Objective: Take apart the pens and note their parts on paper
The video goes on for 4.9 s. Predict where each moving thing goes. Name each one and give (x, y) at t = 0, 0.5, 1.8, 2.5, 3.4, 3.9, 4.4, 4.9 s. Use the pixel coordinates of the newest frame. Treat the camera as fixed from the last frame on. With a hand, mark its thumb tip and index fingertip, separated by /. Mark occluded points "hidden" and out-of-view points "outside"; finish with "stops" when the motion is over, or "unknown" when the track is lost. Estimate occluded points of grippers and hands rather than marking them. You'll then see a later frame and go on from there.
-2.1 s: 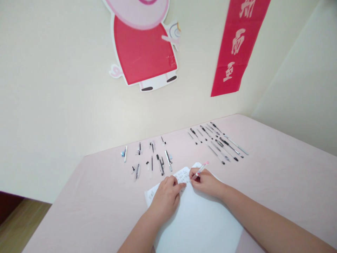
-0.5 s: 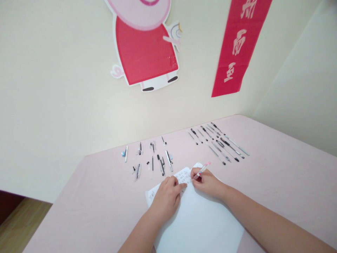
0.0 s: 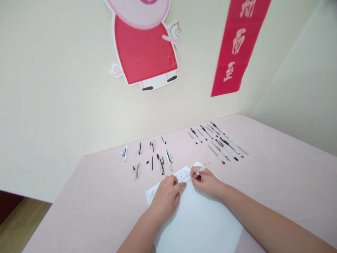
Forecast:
pink and white pen: (201, 170) (204, 166) (193, 191) (181, 179) (181, 181) (185, 184) (194, 161) (208, 156)
left hand: (176, 192)/(187, 185) (177, 192)/(188, 186) (200, 217)/(200, 200) (184, 196)/(186, 187) (185, 201)/(188, 189) (190, 204)/(191, 185) (189, 203)/(188, 183) (189, 202)/(188, 185)
right hand: (195, 180)/(193, 181) (192, 174)/(191, 175) (191, 181)/(180, 170) (190, 178)/(182, 169) (190, 184)/(178, 179) (191, 184)/(180, 182) (197, 166)/(191, 163) (209, 159)/(204, 150)

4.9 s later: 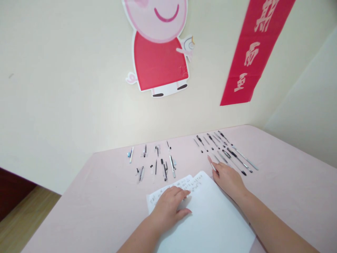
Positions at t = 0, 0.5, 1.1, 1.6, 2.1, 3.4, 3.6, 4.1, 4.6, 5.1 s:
white pen barrel: (172, 167) (172, 167) (172, 167) (172, 167) (172, 167) (172, 165) (172, 165) (172, 163) (155, 180) (153, 182)
left hand: (190, 213)/(190, 194) (190, 212)/(190, 196) (190, 212)/(190, 197) (186, 210)/(189, 201) (177, 201)/(181, 205) (175, 197)/(176, 202) (172, 190)/(172, 197) (163, 183)/(164, 185) (161, 181)/(161, 176) (157, 181)/(159, 179)
right hand: (215, 170)/(209, 160) (216, 168)/(212, 165) (212, 168)/(208, 160) (205, 174)/(200, 168) (204, 175)/(199, 170) (172, 173)/(175, 175) (174, 173)/(175, 175) (177, 171)/(177, 174) (166, 188)/(166, 189) (177, 169)/(176, 171)

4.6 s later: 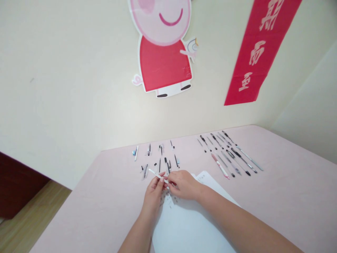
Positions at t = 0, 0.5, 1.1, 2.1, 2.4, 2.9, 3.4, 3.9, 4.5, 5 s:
white pen barrel: (159, 176) (157, 178) (156, 177) (158, 178) (158, 175) (165, 180) stops
black ink refill: (176, 161) (176, 161) (176, 161) (175, 162) (175, 154) (185, 154) (184, 155) (179, 158) (177, 161) (172, 168)
left hand: (164, 178)/(165, 173) (161, 177)/(162, 176) (159, 178)/(161, 176) (161, 178)/(162, 177) (162, 178)/(163, 176) (167, 183)/(168, 180) stops
right hand: (169, 185)/(169, 185) (180, 167)/(179, 169) (177, 171)/(179, 170) (181, 172)/(181, 172) (180, 167)/(179, 169) (176, 163)/(175, 165) (175, 163)/(175, 167) (172, 169)/(171, 171) (170, 170)/(171, 177) (170, 171)/(167, 172)

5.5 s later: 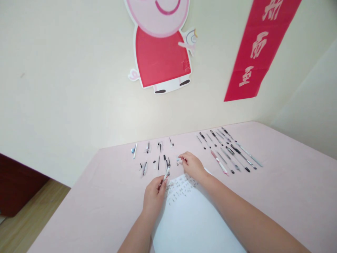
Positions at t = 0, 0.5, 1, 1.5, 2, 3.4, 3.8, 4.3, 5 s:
small pen tip cone: (178, 163) (176, 163) (176, 164) (176, 165) (172, 163) (170, 169) stops
right hand: (183, 161)/(177, 158) (178, 165)/(175, 166) (180, 165)/(178, 166) (179, 165)/(175, 165) (174, 164)/(170, 160) (173, 169)/(164, 163) (172, 170)/(164, 161) (170, 172)/(166, 165) (169, 170)/(166, 169)

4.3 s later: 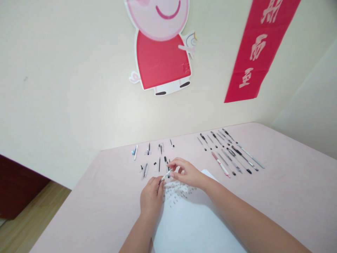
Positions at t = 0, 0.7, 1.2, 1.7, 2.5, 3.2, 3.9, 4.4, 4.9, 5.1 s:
left hand: (162, 182)/(165, 180) (162, 182)/(165, 181) (163, 183)/(165, 182) (163, 183)/(165, 184) (164, 183)/(165, 184) (164, 183)/(165, 185) (164, 183)/(165, 186) (164, 183)/(164, 188) (164, 182)/(165, 185) (165, 183)/(165, 185)
right hand: (171, 174)/(167, 167) (169, 172)/(166, 171) (169, 173)/(167, 172) (170, 171)/(169, 172) (170, 171)/(169, 171) (170, 171)/(171, 172) (170, 169)/(169, 171) (170, 170)/(172, 173) (172, 173)/(167, 165) (171, 176)/(162, 168)

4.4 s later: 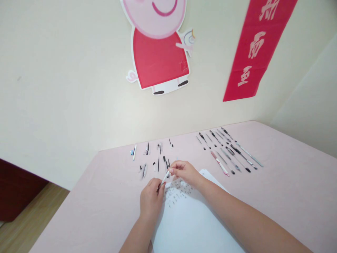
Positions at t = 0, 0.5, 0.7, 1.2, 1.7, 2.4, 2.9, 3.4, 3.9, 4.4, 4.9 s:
white pen barrel: (165, 178) (162, 176) (163, 178) (169, 179) (190, 159) (193, 186) (193, 190) stops
left hand: (163, 183)/(163, 188) (163, 182)/(164, 185) (164, 183)/(164, 185) (169, 185)/(169, 183) (166, 188)/(172, 187) (170, 198)/(178, 202) stops
right hand: (169, 170)/(171, 173) (171, 172)/(166, 165) (170, 176)/(161, 168) (173, 174)/(165, 169) (178, 157)/(174, 159) (182, 195)/(182, 196) (187, 199)/(182, 200) (187, 201)/(183, 203) stops

